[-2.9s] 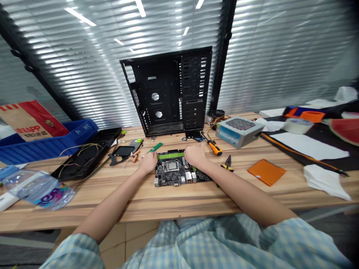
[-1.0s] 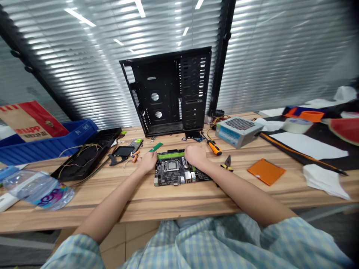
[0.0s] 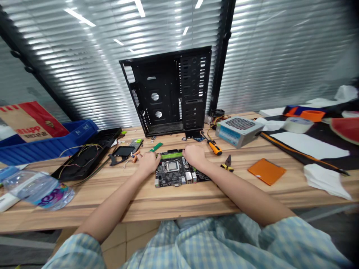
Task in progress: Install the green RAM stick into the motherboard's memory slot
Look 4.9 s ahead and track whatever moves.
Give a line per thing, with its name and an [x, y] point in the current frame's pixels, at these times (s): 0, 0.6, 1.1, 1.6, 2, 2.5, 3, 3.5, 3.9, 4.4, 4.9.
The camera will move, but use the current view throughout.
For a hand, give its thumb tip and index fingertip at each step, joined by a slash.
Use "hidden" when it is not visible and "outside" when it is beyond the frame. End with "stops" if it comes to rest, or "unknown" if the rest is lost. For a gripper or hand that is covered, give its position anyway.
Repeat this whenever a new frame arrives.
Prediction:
right hand: [186, 151]/[188, 153] [185, 151]/[189, 153] [186, 152]/[188, 153] [185, 152]/[187, 154] [184, 150]/[188, 154] [186, 148]/[192, 147] [186, 149]/[197, 145] [185, 149]/[196, 144] [186, 148]/[195, 143] stops

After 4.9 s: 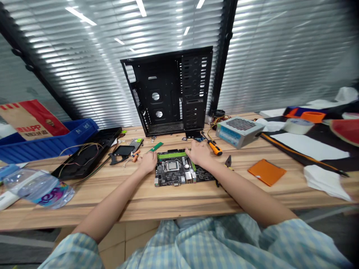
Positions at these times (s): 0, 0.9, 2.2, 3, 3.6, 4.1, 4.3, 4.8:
right hand: [187, 148]/[194, 144] [186, 147]/[190, 148] [184, 150]/[188, 152] [187, 152]/[188, 153] [184, 149]/[188, 150] [185, 147]/[197, 144] stops

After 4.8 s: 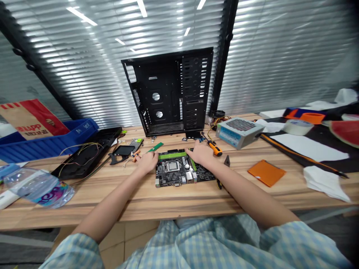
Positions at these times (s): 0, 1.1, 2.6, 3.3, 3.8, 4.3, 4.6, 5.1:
right hand: [186, 148]/[197, 143] [186, 148]/[195, 144] [188, 148]/[196, 144] [183, 150]/[189, 152] stops

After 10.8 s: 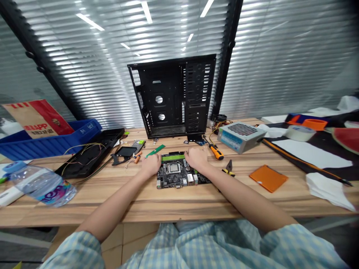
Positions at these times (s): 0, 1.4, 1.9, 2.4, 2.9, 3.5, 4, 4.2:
right hand: [187, 152]/[190, 156] [189, 148]/[194, 144] [188, 149]/[193, 143] [188, 150]/[192, 145] [190, 150]/[191, 147] [192, 150]/[191, 147] [190, 149]/[191, 148] [186, 150]/[190, 150]

